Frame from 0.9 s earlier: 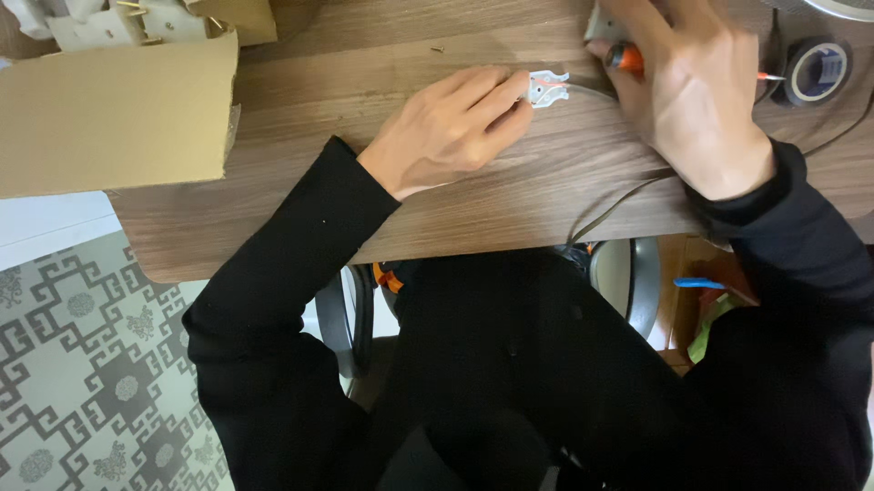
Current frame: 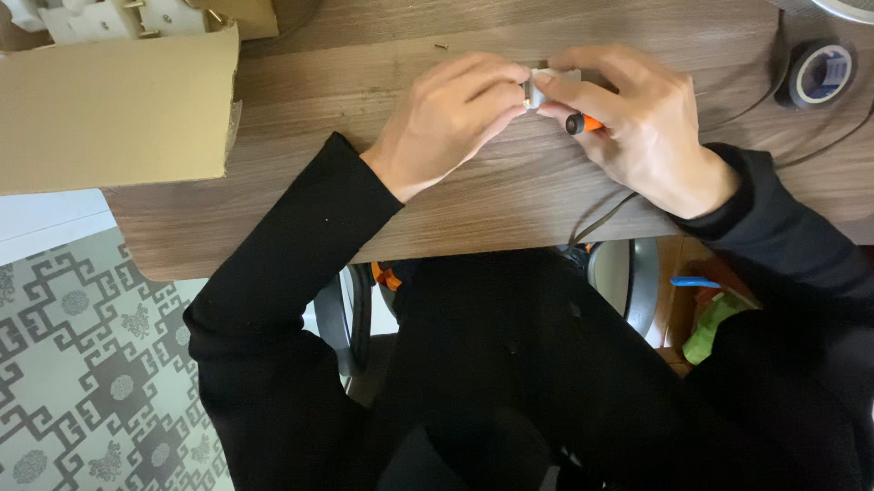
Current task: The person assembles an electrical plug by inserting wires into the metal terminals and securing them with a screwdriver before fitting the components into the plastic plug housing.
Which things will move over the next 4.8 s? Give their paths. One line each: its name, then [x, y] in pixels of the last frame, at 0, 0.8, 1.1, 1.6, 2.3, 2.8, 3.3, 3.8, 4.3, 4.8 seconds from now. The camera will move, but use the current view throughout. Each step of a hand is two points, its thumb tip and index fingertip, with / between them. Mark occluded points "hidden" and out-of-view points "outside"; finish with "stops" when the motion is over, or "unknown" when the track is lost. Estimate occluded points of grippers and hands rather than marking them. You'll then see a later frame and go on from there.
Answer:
white two-pin plug body with cord: [538, 90] [535, 87] [535, 88] [532, 89] [527, 92] [529, 93] [537, 88] [526, 77] [528, 86] [534, 107]
white plastic plug cover: [550, 86] [543, 86] [543, 87] [539, 88] [535, 90] [541, 84] [543, 83] [535, 75] [536, 83] [541, 100]
orange and black screwdriver: [587, 123] [587, 118] [587, 118] [584, 120] [585, 109] [581, 125] [602, 112] [609, 104] [599, 97] [601, 130]
left hand: [525, 97]/[518, 100] [507, 90]/[507, 106] [496, 86]/[504, 107] [502, 88]/[499, 115] [509, 101]/[498, 111] [523, 121]/[519, 73] [531, 109]/[529, 61] [530, 113]/[514, 52] [534, 116]/[517, 61] [534, 125]/[521, 79]
right hand: [540, 105]/[544, 81] [542, 105]/[541, 87] [539, 102]/[540, 76] [539, 105]/[535, 78] [536, 113]/[534, 81] [586, 89]/[536, 79] [534, 114]/[542, 72] [546, 99]/[542, 61] [536, 114]/[548, 81] [539, 125]/[540, 84]

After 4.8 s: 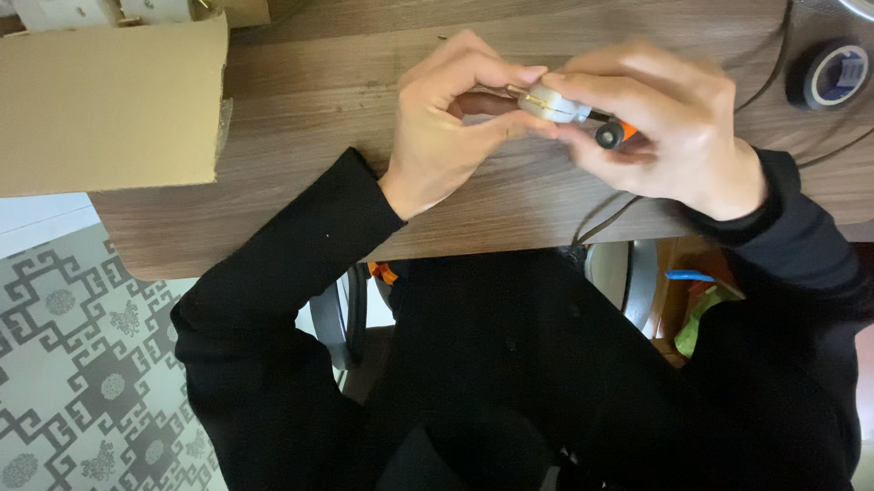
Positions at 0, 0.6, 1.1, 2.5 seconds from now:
white two-pin plug body with cord: [549, 105] [558, 120] [560, 70] [550, 69]
white plastic plug cover: [556, 98] [564, 114] [567, 64] [555, 75]
orange and black screwdriver: [619, 132] [609, 154] [614, 120] [615, 116]
left hand: [548, 125]/[536, 75] [558, 133]/[565, 96] [559, 103]/[548, 5] [541, 97]/[546, 45]
right hand: [553, 124]/[555, 81] [578, 125]/[575, 104] [561, 84]/[587, 56] [546, 93]/[580, 46]

